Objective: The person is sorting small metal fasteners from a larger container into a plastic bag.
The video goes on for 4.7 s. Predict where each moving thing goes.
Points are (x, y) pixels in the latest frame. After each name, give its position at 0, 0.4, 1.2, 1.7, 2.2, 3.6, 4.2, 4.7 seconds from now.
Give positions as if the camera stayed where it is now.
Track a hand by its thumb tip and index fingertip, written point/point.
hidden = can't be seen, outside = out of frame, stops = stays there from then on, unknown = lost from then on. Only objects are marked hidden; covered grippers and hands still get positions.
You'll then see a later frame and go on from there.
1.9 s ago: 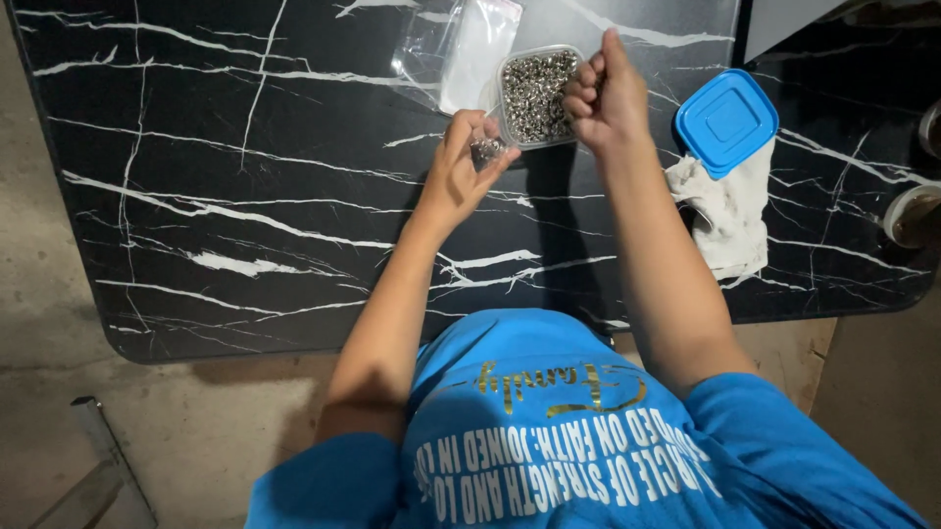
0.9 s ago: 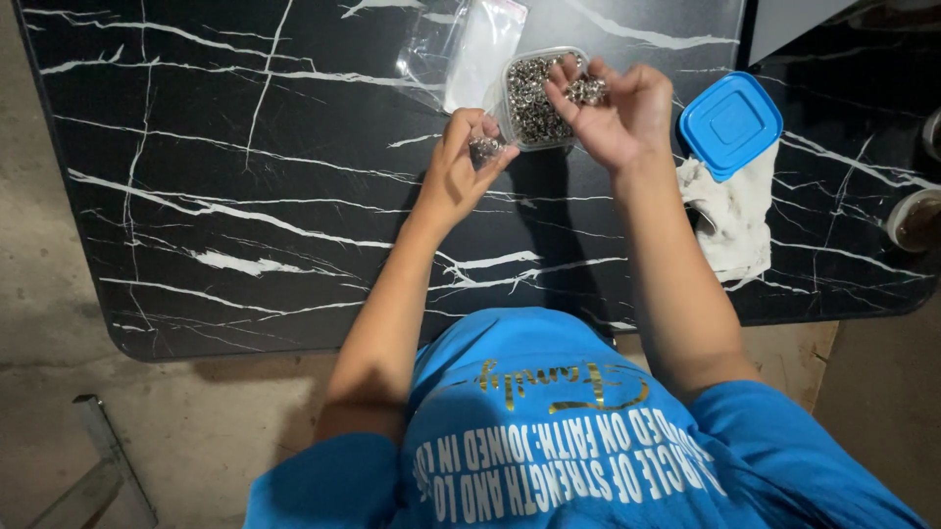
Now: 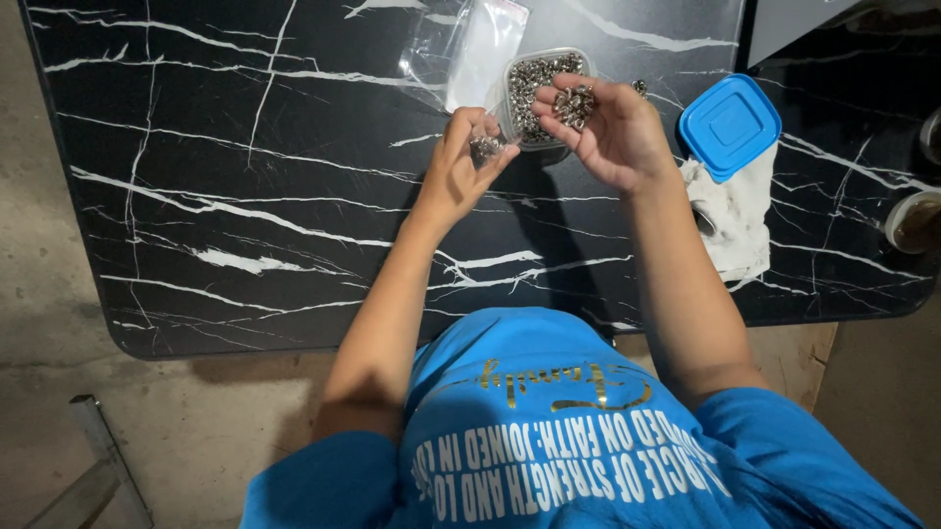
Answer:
handful of small metal fasteners: (573, 106) (579, 111) (586, 113) hidden hidden hidden hidden (594, 114)
right hand: (597, 85)/(559, 81) (584, 94)/(572, 85) (581, 94)/(579, 82) (586, 98)/(580, 98) (550, 115)/(536, 114) (591, 96)/(576, 96) (549, 125)/(531, 119) (615, 80)/(577, 67)

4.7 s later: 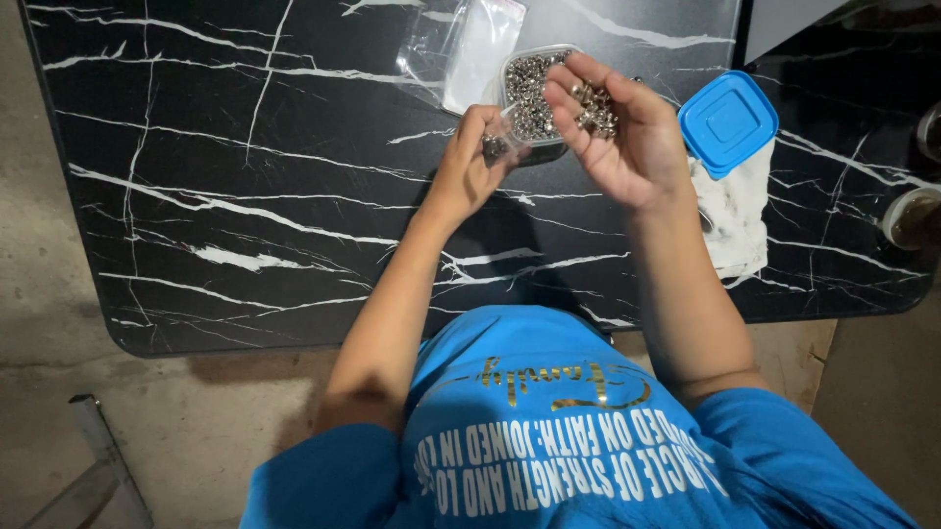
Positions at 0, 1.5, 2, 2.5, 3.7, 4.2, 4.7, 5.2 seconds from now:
right hand: (615, 76)/(577, 63) (545, 129)/(529, 114) (617, 81)/(582, 58) (600, 89)/(583, 82) (590, 93)/(575, 84) (604, 99)/(591, 88) (543, 123)/(524, 114) (619, 71)/(588, 103)

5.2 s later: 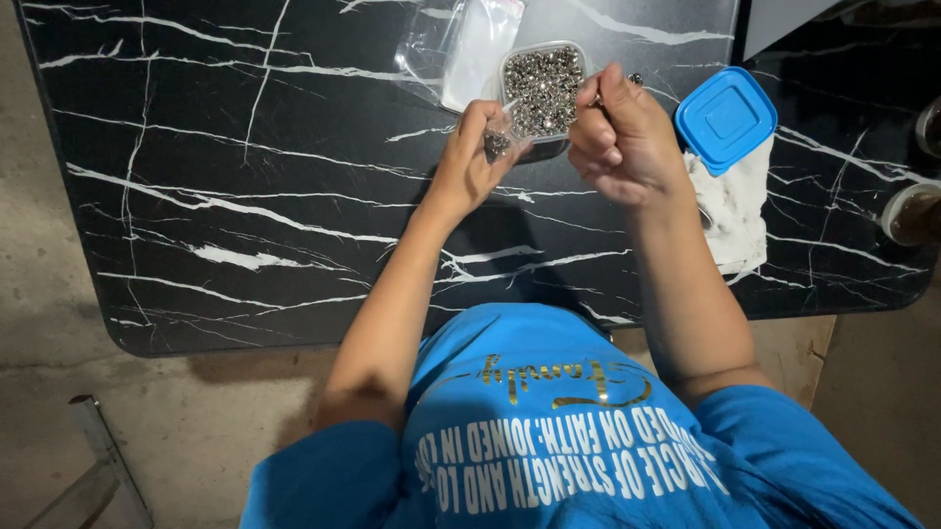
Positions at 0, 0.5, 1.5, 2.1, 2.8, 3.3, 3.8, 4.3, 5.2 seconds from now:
handful of small metal fasteners: (603, 107) hidden hidden (594, 118) (602, 113) (597, 117) (594, 125) (603, 112) (620, 89)
right hand: (621, 67)/(590, 99) (579, 101)/(560, 89) (586, 95)/(576, 100) (600, 83)/(570, 66) (619, 68)/(582, 57) (608, 109)/(576, 62) (596, 92)/(570, 83) (561, 103)/(549, 102) (646, 50)/(592, 30)

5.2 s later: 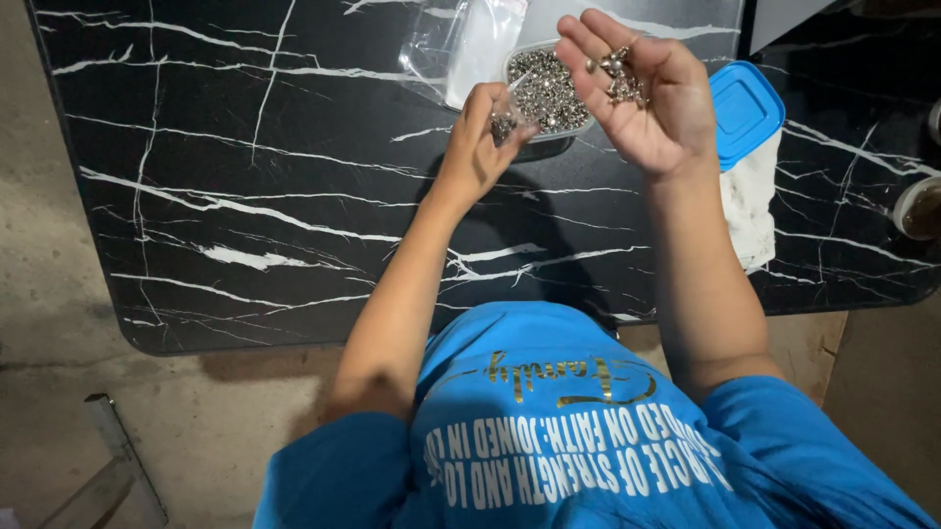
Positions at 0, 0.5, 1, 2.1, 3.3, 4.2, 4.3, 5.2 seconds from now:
left hand: (532, 130)/(506, 95) (535, 131)/(504, 96) (546, 127)/(518, 93) (543, 133)/(525, 105) (534, 138)/(526, 97) (517, 147)/(505, 94) (521, 144)/(503, 95) (512, 125)/(496, 113)
right hand: (647, 39)/(592, 21) (616, 54)/(596, 42) (573, 73)/(561, 61) (634, 49)/(610, 35) (530, 151)/(511, 133) (542, 151)/(507, 136) (542, 149)/(508, 129) (548, 128)/(523, 110)

